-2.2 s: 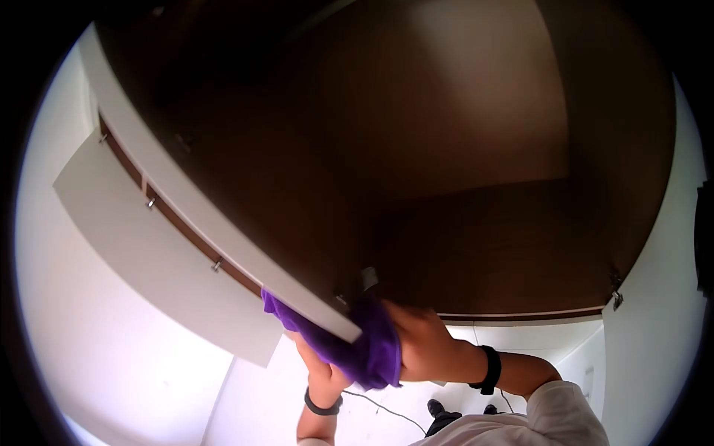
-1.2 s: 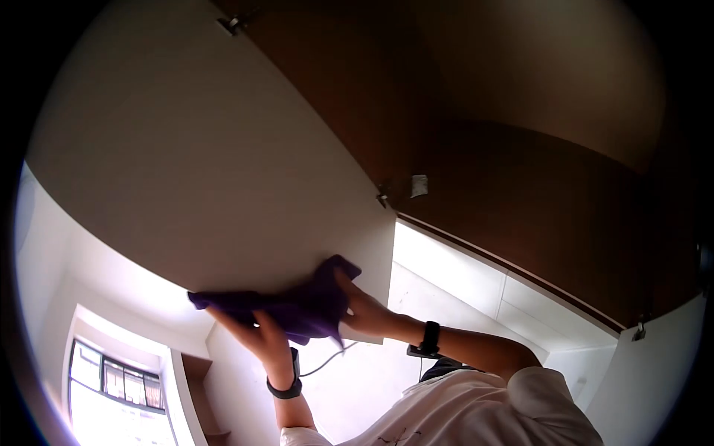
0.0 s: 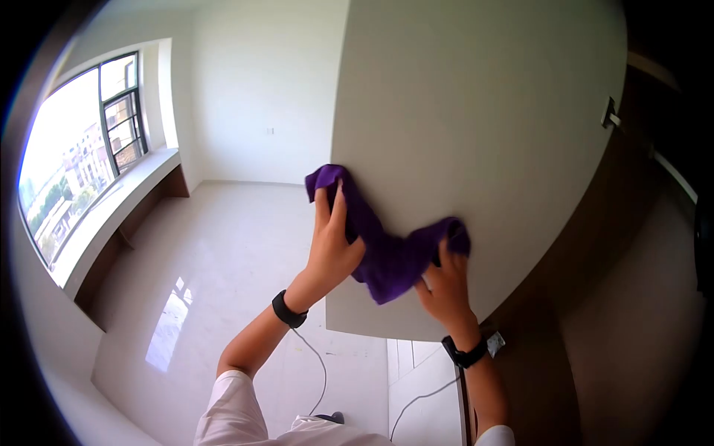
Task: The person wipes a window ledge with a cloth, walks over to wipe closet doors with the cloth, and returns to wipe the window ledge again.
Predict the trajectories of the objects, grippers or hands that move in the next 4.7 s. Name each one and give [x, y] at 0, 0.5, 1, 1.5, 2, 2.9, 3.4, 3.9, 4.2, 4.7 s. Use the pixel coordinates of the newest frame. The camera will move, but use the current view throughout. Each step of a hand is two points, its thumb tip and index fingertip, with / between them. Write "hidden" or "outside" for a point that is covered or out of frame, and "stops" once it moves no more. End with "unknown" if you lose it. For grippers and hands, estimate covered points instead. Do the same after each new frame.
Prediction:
purple cloth: [387, 254] [379, 173] [532, 55] [584, 59] [579, 106] [434, 227] [477, 245] [521, 263] [497, 282] [419, 273]
left hand: [356, 230]/[340, 176] [379, 150]/[368, 97] [483, 10]/outside [591, 30]/outside [594, 91]/[606, 61] [404, 219]/[374, 187] [478, 242]/[426, 187] [526, 276]/[505, 226] [485, 283]/[472, 245] [396, 260]/[367, 236]
right hand: [415, 276]/[416, 256] [401, 208]/[390, 174] [570, 62]/[565, 45] [597, 73]/[599, 61] [579, 135]/[596, 108] [456, 238]/[475, 204] [499, 246]/[533, 221] [521, 262]/[548, 246] [505, 274]/[537, 254] [434, 287]/[444, 261]

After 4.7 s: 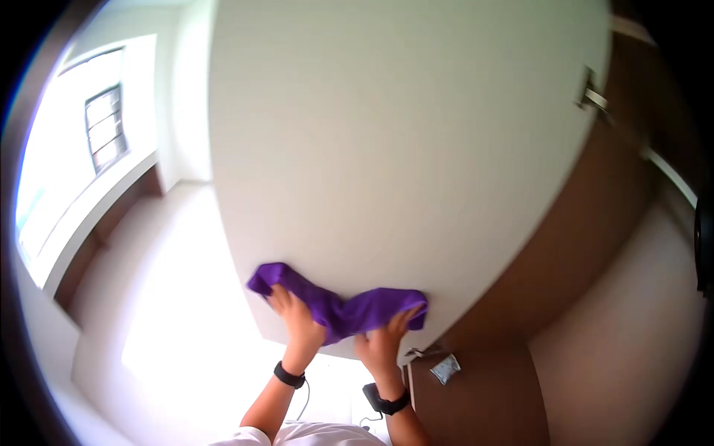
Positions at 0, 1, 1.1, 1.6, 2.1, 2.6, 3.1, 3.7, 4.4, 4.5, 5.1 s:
purple cloth: [340, 312] [279, 305] [287, 311] [260, 297] [211, 357] outside hidden hidden hidden hidden hidden
left hand: [317, 298]/[286, 273] [272, 306]/[268, 301] [287, 317]/[280, 308] [247, 300]/[259, 294] [207, 375]/[207, 364] outside unknown
right hand: [359, 325]/[367, 301] [269, 327]/[267, 306] [280, 332]/[278, 314] [262, 313]/[254, 290] [220, 358]/[198, 346] outside unknown

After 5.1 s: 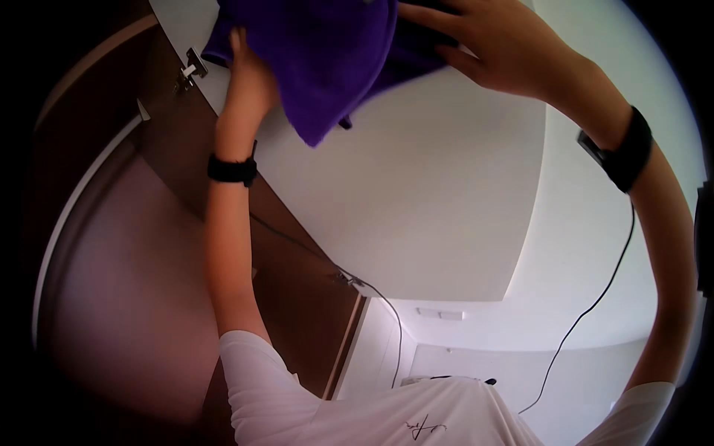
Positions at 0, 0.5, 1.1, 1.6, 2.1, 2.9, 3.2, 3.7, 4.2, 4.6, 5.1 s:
purple cloth: [329, 54] [279, 100] [377, 158] [354, 207] [417, 260] [462, 260] [466, 269] [441, 309] [392, 368] [340, 363] [291, 349]
tall white closet door: [402, 156] [402, 156] [402, 156] [402, 156] [402, 156] [423, 216] [435, 201] [362, 215] [272, 291] [239, 288] [199, 267]
left hand: [286, 48]/[275, 12] [279, 95]/[241, 62] [329, 164]/[309, 149] [339, 216]/[319, 204] [416, 270]/[395, 253] [471, 277]/[467, 252] [473, 284]/[464, 259] [445, 323]/[435, 305] [384, 375]/[368, 368] [348, 384]/[325, 388] [299, 376]/[281, 375]
right hand: [437, 32]/outside [377, 87]/[344, 51] [439, 145]/[441, 104] [394, 211]/[387, 181] [457, 259]/[451, 245] [478, 276]/[492, 256] [487, 279]/[492, 257] [460, 305]/[452, 299] [400, 363]/[384, 354] [339, 337]/[324, 323] [290, 325]/[275, 312]

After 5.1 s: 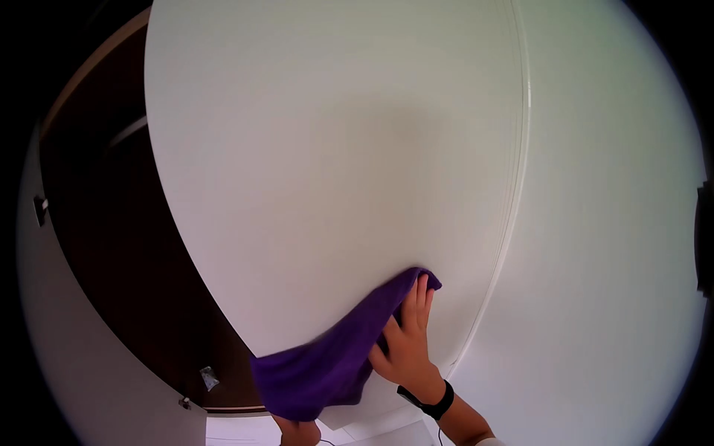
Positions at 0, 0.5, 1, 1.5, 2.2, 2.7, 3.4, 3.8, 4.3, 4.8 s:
purple cloth: [335, 359] [297, 250] [336, 88] [342, 71] [293, 98] [303, 224] [319, 305] [313, 364] [367, 333] [403, 352]
tall white closet door: [340, 162] [348, 173] [336, 180] [362, 217] stops
left hand: [305, 387]/[289, 363] [222, 266]/[199, 235] [286, 76]/[256, 69] [325, 47]/[307, 22] [229, 98]/[210, 80] [270, 244]/[259, 206] [291, 331]/[283, 317] [314, 375]/[301, 351] [349, 359]/[344, 337] [384, 378]/[378, 348]
right hand: [368, 337]/[370, 305] [377, 244]/[375, 203] [406, 114]/[431, 79] [413, 135]/[439, 89] [369, 127]/[400, 86] [362, 257]/[380, 188] [336, 308]/[346, 273] [297, 369]/[319, 324] [378, 325]/[398, 304] [412, 327]/[431, 298]

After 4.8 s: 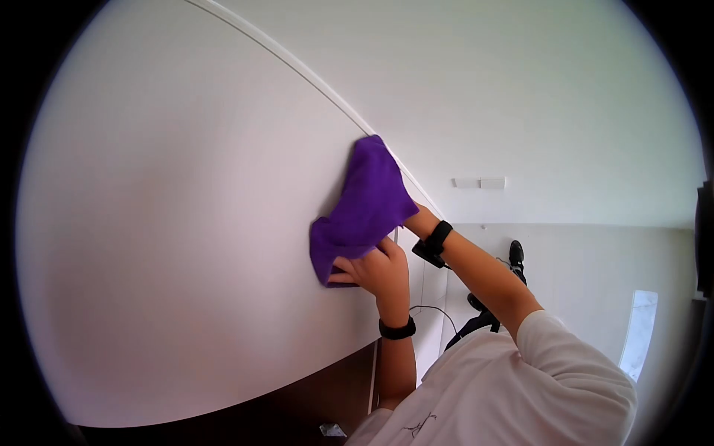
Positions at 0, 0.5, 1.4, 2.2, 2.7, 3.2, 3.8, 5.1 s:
purple cloth: [363, 212] [405, 256] [457, 268] [451, 186] [515, 219] [460, 216] [442, 253] [475, 270]
small white cabinet door: [415, 273] [407, 241] [432, 214] [478, 203] [469, 195] [450, 209] [426, 213] [433, 246]
left hand: [373, 232]/[351, 226] [413, 297]/[409, 298] [459, 271]/[445, 253] [439, 183]/[433, 179] [509, 213]/[504, 210] [462, 215]/[448, 196] [457, 275]/[441, 256] [460, 301]/[461, 284]
right hand: [350, 198]/[338, 177] [398, 244]/[391, 228] [459, 285]/[446, 268] [469, 210]/[471, 198] [524, 245]/[524, 237] [474, 251]/[473, 244] [448, 273]/[436, 259] [483, 281]/[477, 279]

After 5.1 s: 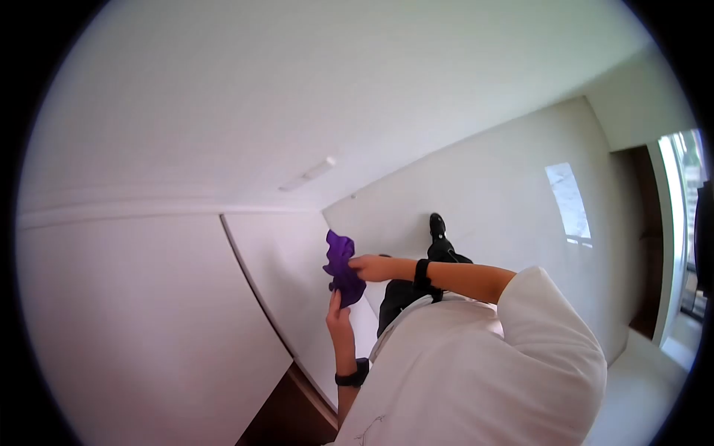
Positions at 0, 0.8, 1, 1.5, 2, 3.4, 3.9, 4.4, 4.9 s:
purple cloth: [343, 269] [610, 240] [624, 253] [649, 221] [672, 245] [692, 220] [690, 194] [674, 190] [673, 193]
left hand: [345, 308]/[337, 290] [601, 239]/[612, 210] [619, 242]/[630, 222] [647, 212]/[654, 200] [675, 224]/[675, 222] [693, 203]/[694, 199] [692, 177]/[688, 172] [673, 190]/[673, 184] [672, 192]/[673, 185]
right hand: [358, 274]/[351, 274] [597, 258]/[603, 251] [617, 263]/[624, 256] [640, 235]/[644, 230] [663, 249]/[667, 243] [684, 230]/[687, 230] [688, 206]/[689, 205] [672, 206]/[673, 204] [673, 206]/[674, 207]

